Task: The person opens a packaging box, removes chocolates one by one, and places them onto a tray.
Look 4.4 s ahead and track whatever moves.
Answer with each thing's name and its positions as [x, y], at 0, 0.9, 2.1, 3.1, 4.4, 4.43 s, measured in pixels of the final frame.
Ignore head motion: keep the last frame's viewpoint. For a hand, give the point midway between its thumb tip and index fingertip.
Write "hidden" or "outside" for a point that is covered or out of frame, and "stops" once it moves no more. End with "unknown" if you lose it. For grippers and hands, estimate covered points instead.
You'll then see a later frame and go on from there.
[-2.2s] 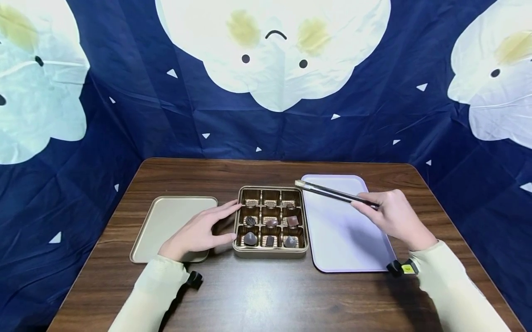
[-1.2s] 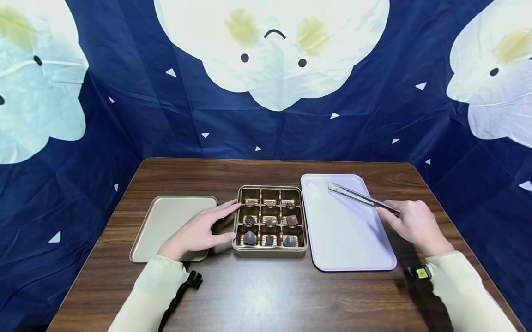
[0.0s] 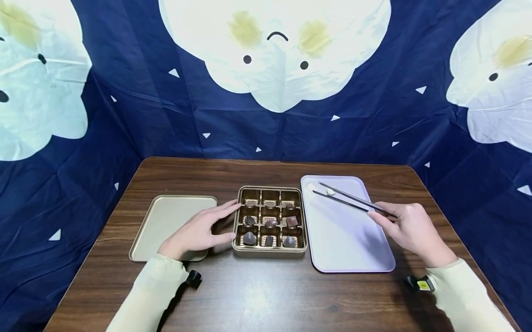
black tongs: [356, 201] [326, 203] [324, 195] [323, 197] [327, 201] [327, 202]
right hand: [366, 211] [342, 213] [329, 198] [325, 202] [332, 205] [332, 205]

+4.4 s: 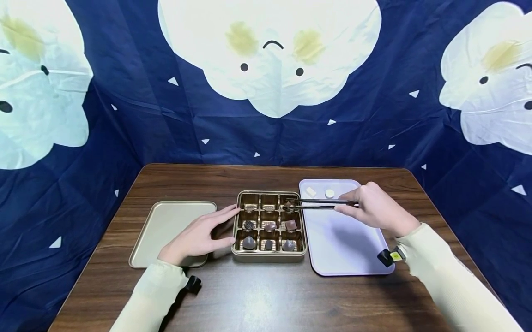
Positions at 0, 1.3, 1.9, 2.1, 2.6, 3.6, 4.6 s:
black tongs: [325, 204] [382, 203] [386, 207] [386, 207] [385, 207] [341, 207] [290, 217]
brown heart-shaped chocolate: [288, 206] [344, 193] [350, 194] stops
right hand: [330, 207] [392, 211] [394, 216] [394, 217] [393, 218] [352, 218] [303, 228]

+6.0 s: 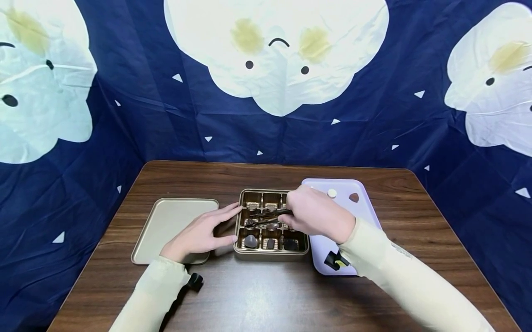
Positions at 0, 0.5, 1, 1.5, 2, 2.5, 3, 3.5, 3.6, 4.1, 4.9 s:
black tongs: [274, 217] [274, 217] [279, 218] [283, 220] [288, 217] [330, 206] [356, 217] [353, 223] [353, 222] [355, 213] [330, 216]
dark ridged oval chocolate: [251, 223] [250, 223] [249, 221] [249, 220] [251, 214] [288, 196] [318, 205] [318, 215] stops
right hand: [282, 222] [281, 223] [285, 225] [287, 226] [304, 230] [339, 218] [364, 225] [361, 234] [361, 232] [367, 225] [343, 227]

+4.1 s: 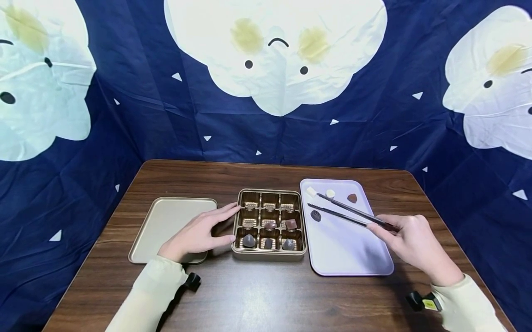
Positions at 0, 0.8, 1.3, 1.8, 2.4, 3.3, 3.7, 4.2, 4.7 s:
black tongs: [353, 214] [328, 216] [311, 217] [305, 214] [299, 213] [297, 215] stops
right hand: [364, 226] [340, 227] [323, 223] [316, 221] [307, 216] [307, 218] [307, 217] [304, 218] [302, 218]

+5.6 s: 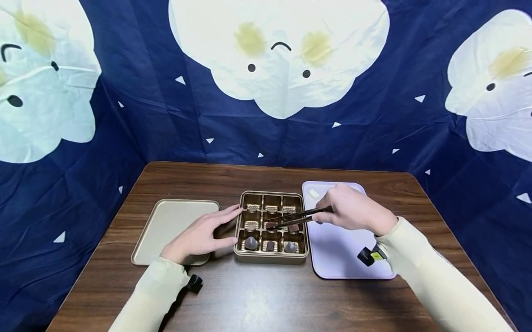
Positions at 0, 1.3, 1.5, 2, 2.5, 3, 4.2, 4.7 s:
black tongs: [303, 217] [356, 209] [367, 213] [375, 220] [376, 220] [385, 217] [334, 220] [326, 218]
glossy brown oval chocolate: [271, 225] [316, 208] [328, 211] [338, 217] stops
right hand: [311, 222] [365, 213] [377, 218] [382, 227] [383, 228] [393, 225] [349, 228] [339, 224]

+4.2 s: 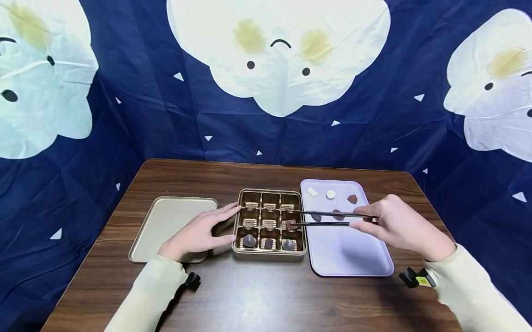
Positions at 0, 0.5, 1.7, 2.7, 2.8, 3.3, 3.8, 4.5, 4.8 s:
black tongs: [332, 219] [325, 216] [320, 216] [319, 215] [319, 215] [324, 217] [329, 221] [349, 209] [375, 211]
square brown chocolate: [291, 225] [291, 225] [291, 222] [293, 222] [294, 222] [293, 222] [288, 221] [299, 204] [322, 201]
right hand: [347, 226] [337, 222] [330, 220] [328, 220] [329, 220] [333, 224] [338, 228] [362, 218] [389, 220]

